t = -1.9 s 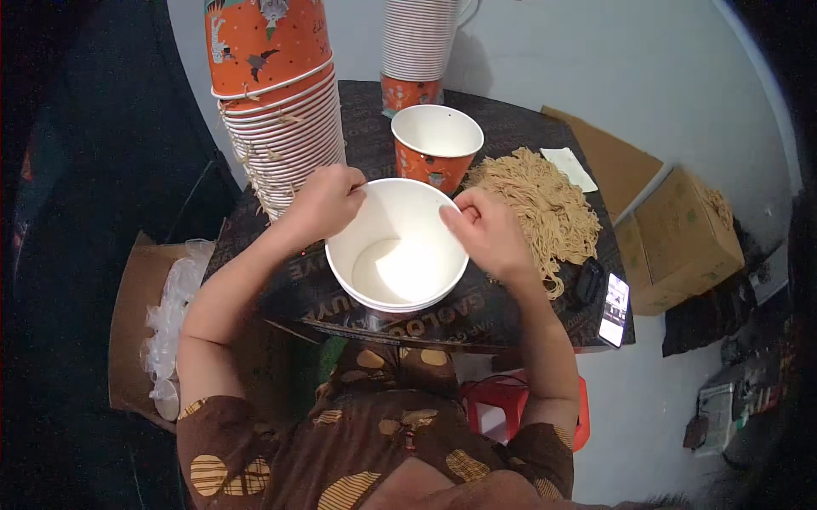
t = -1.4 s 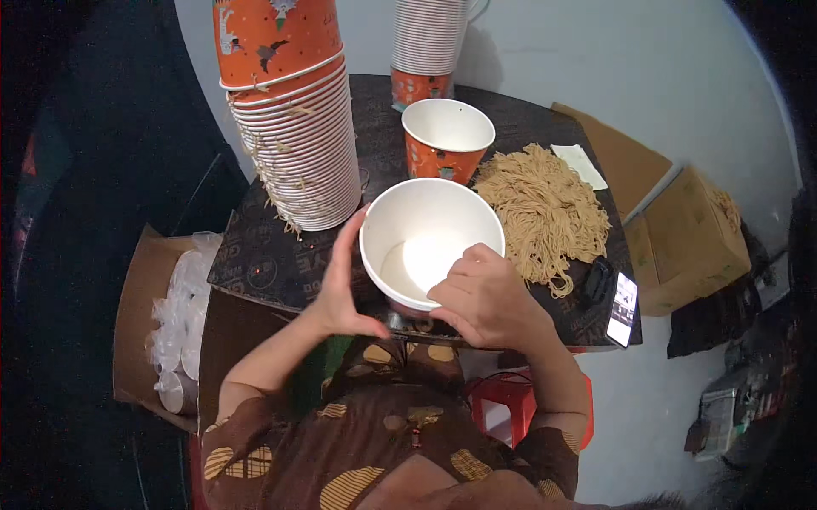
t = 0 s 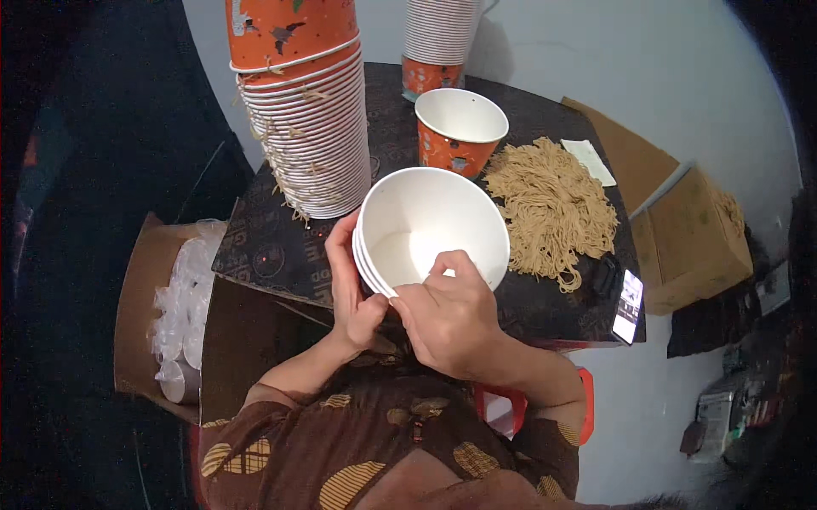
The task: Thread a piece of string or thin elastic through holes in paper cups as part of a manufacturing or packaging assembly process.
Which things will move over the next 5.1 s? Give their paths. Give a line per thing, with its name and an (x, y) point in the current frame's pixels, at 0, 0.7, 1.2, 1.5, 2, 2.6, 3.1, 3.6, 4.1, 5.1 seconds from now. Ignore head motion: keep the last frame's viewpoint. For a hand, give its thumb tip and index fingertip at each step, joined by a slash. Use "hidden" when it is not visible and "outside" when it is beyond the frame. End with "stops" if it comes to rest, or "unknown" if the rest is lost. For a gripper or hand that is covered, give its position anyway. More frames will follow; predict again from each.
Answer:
orange paper cup: (434, 235) (493, 193) (550, 196) (478, 201) (478, 114) stops
orange paper cup: (426, 242) (421, 248) (389, 211) (351, 225) (400, 209) (459, 205) (506, 179) (656, 202) (467, 208) (417, 136)
orange paper cup: (421, 249) (422, 263) (398, 277) (353, 291) (398, 273) (403, 256) (446, 269) (480, 260) (320, 235) (435, 217)
left hand: (391, 292)/(353, 213) (390, 270)/(380, 223) (356, 284)/(333, 236) (321, 295)/(296, 256) (377, 285)/(345, 236) (424, 298)/(385, 239) (413, 305)/(374, 232) (433, 311)/(422, 272) (292, 295)/(263, 277) (403, 262)/(393, 226)
right hand: (402, 304)/(402, 296) (553, 270)/(558, 258) (578, 223)/(578, 224) (469, 222)/(477, 227) (454, 212)/(456, 180) (447, 261)/(468, 267) (548, 280)/(550, 272) (663, 271)/(670, 264) (450, 265)/(462, 262) (549, 287)/(552, 283)

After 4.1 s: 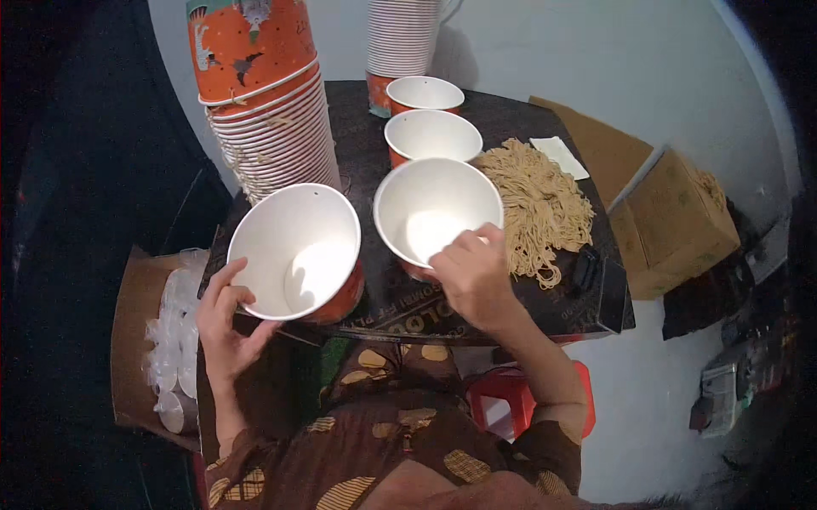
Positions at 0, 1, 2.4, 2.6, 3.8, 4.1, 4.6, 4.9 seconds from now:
orange paper cup: (438, 217) (386, 152) stops
orange paper cup: (299, 255) (409, 229) (424, 230) (424, 230) (413, 247) stops
piece of tan string: hidden (530, 279) (468, 299) (473, 306) (471, 317) stops
left hand: (277, 316)/(247, 300) (381, 275)/(368, 241) (426, 343)/(426, 340) (417, 334)/(416, 338) (384, 253)/(392, 250) (408, 260)/(416, 254) (428, 268)/(441, 265) (427, 269)/(439, 269)
right hand: (426, 274)/(438, 270) (530, 286)/(533, 282) (429, 341)/(433, 333) (431, 336)/(433, 330) (451, 312)/(454, 319) (444, 309)/(450, 314) (447, 316)/(453, 319) (445, 315)/(454, 320)

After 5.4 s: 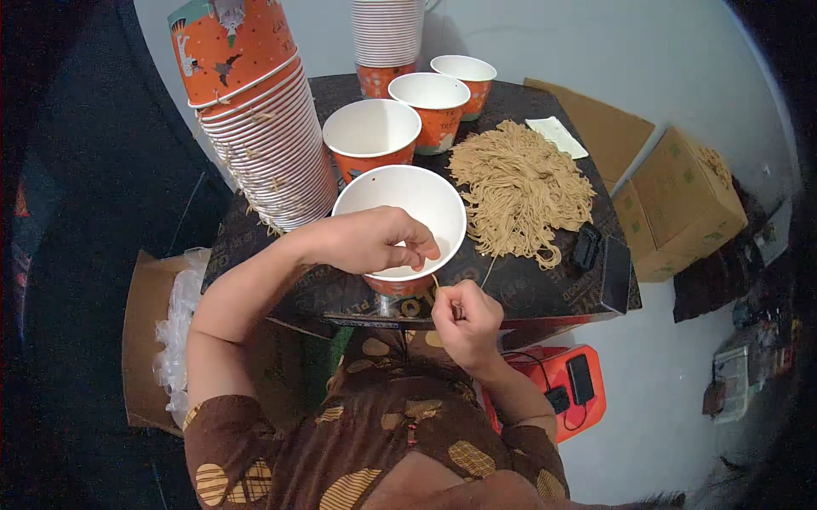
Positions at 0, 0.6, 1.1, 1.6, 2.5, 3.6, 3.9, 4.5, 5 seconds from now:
piece of tan string: (460, 300) (457, 290) (450, 305) (456, 289) (452, 249) (442, 254) (435, 258) (440, 255) (440, 269)
left hand: (415, 261)/(432, 257) (418, 273)/(426, 268) (408, 257)/(404, 262) (422, 262)/(419, 265) (435, 263)/(433, 265) (426, 272)/(422, 262) (420, 270)/(424, 259) (418, 258)/(412, 253) (417, 262)/(410, 257)
right hand: (435, 296)/(445, 301) (429, 286)/(439, 289) (432, 305)/(434, 305) (435, 289)/(433, 289) (455, 264)/(456, 249) (443, 259)/(439, 243) (438, 263)/(432, 247) (439, 279)/(442, 273) (438, 279)/(444, 273)

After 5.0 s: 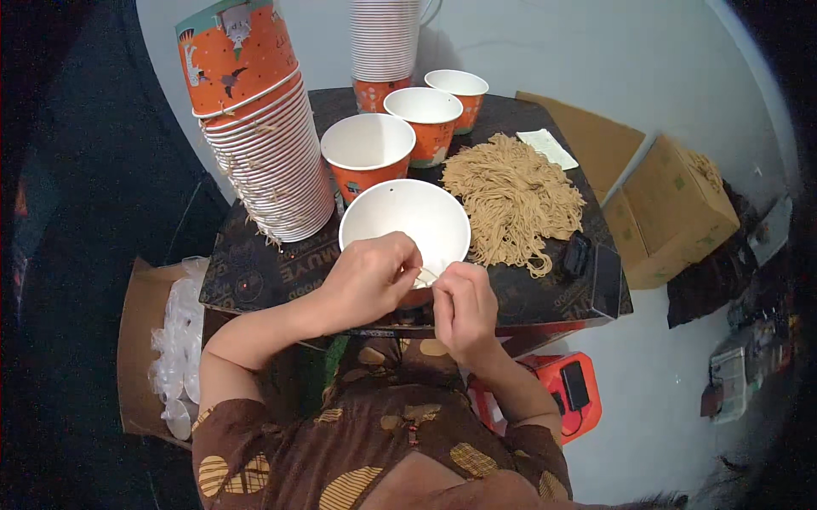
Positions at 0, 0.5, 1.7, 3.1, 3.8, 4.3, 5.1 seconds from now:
orange paper cup: (405, 238) (399, 243) (401, 243) (407, 244) (400, 281) (412, 225) (412, 225)
piece of tan string: (434, 277) (437, 283) (440, 288) (447, 331) (430, 294) (447, 227) (452, 248)
left hand: (412, 270)/(405, 266) (410, 289)/(414, 285) (416, 286)/(417, 283) (385, 312)/(386, 289) (407, 379)/(407, 344) (363, 272)/(374, 253) (458, 337)/(450, 340)
right hand: (432, 287)/(438, 280) (436, 283)/(443, 279) (432, 294)/(433, 286) (455, 341)/(454, 338) (479, 310)/(465, 319) (525, 293)/(504, 305) (507, 300)/(486, 307)

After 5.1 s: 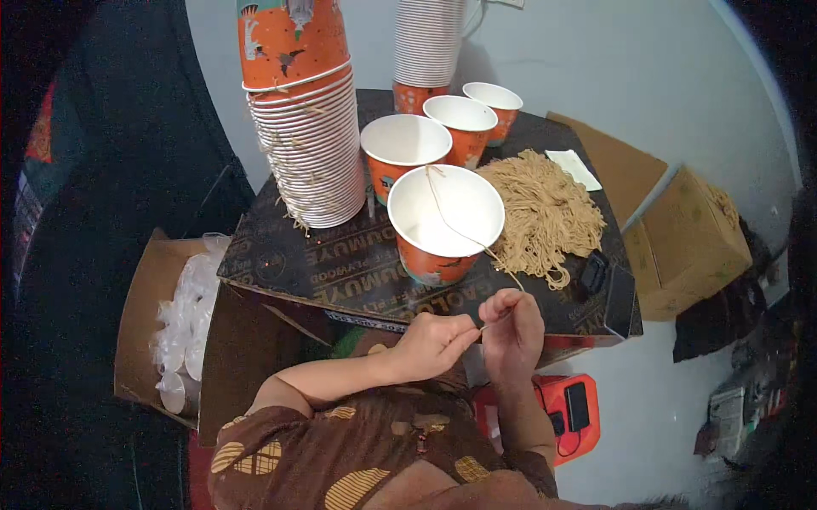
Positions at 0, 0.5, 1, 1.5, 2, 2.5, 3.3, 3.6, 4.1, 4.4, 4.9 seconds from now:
orange paper cup: (444, 222) (444, 222) (444, 218) (428, 225) (425, 228) (426, 227) (422, 227) (428, 231) (425, 232) (422, 233) (419, 238)
piece of tan string: (479, 246) (481, 241) (474, 238) (478, 206) (474, 211) (471, 209) (469, 210) (474, 218) (472, 222) (471, 222) (468, 228)
left hand: (474, 335)/(465, 338) (463, 328)/(447, 337) (441, 271)/(449, 245) (412, 265)/(420, 254) (416, 276)/(423, 263) (422, 242)/(434, 227) (438, 252)/(425, 254) (448, 255)/(434, 254) (446, 235)/(450, 243) (437, 270)/(454, 267) (434, 278)/(424, 279)
right hand: (527, 300)/(506, 306) (489, 318)/(487, 295) (556, 276)/(552, 280) (473, 291)/(475, 291) (454, 289)/(460, 287) (453, 281)/(458, 277) (469, 285)/(474, 274) (466, 274)/(468, 262) (469, 274)/(471, 260) (472, 287)/(476, 276) (466, 292)/(470, 281)

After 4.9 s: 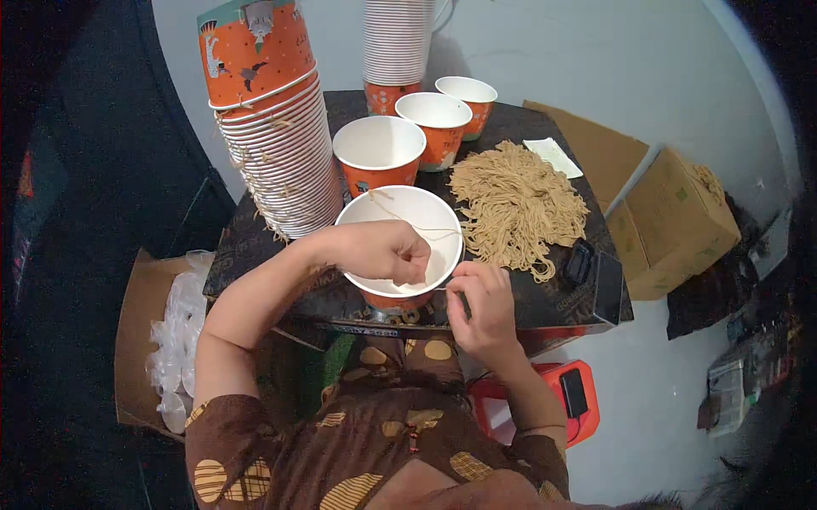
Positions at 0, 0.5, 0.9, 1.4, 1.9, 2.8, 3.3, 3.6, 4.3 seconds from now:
piece of tan string: (448, 232) (449, 229) (448, 237) (437, 247) (442, 254) (426, 267) (413, 246) stops
left hand: (417, 285)/(408, 286) (435, 269)/(413, 269) (433, 276)/(432, 274) (438, 279)/(436, 278) (437, 279)/(433, 272) (428, 280)/(425, 271) (421, 281)/(421, 272) (422, 280)/(420, 271) (420, 258)/(413, 259)
right hand: (451, 296)/(454, 285) (448, 297)/(449, 288) (458, 283)/(456, 270) (451, 245)/(449, 233) (450, 278)/(454, 268) (449, 279)/(446, 271) (440, 279)/(437, 268) (438, 283)/(440, 274) (445, 303)/(448, 292)

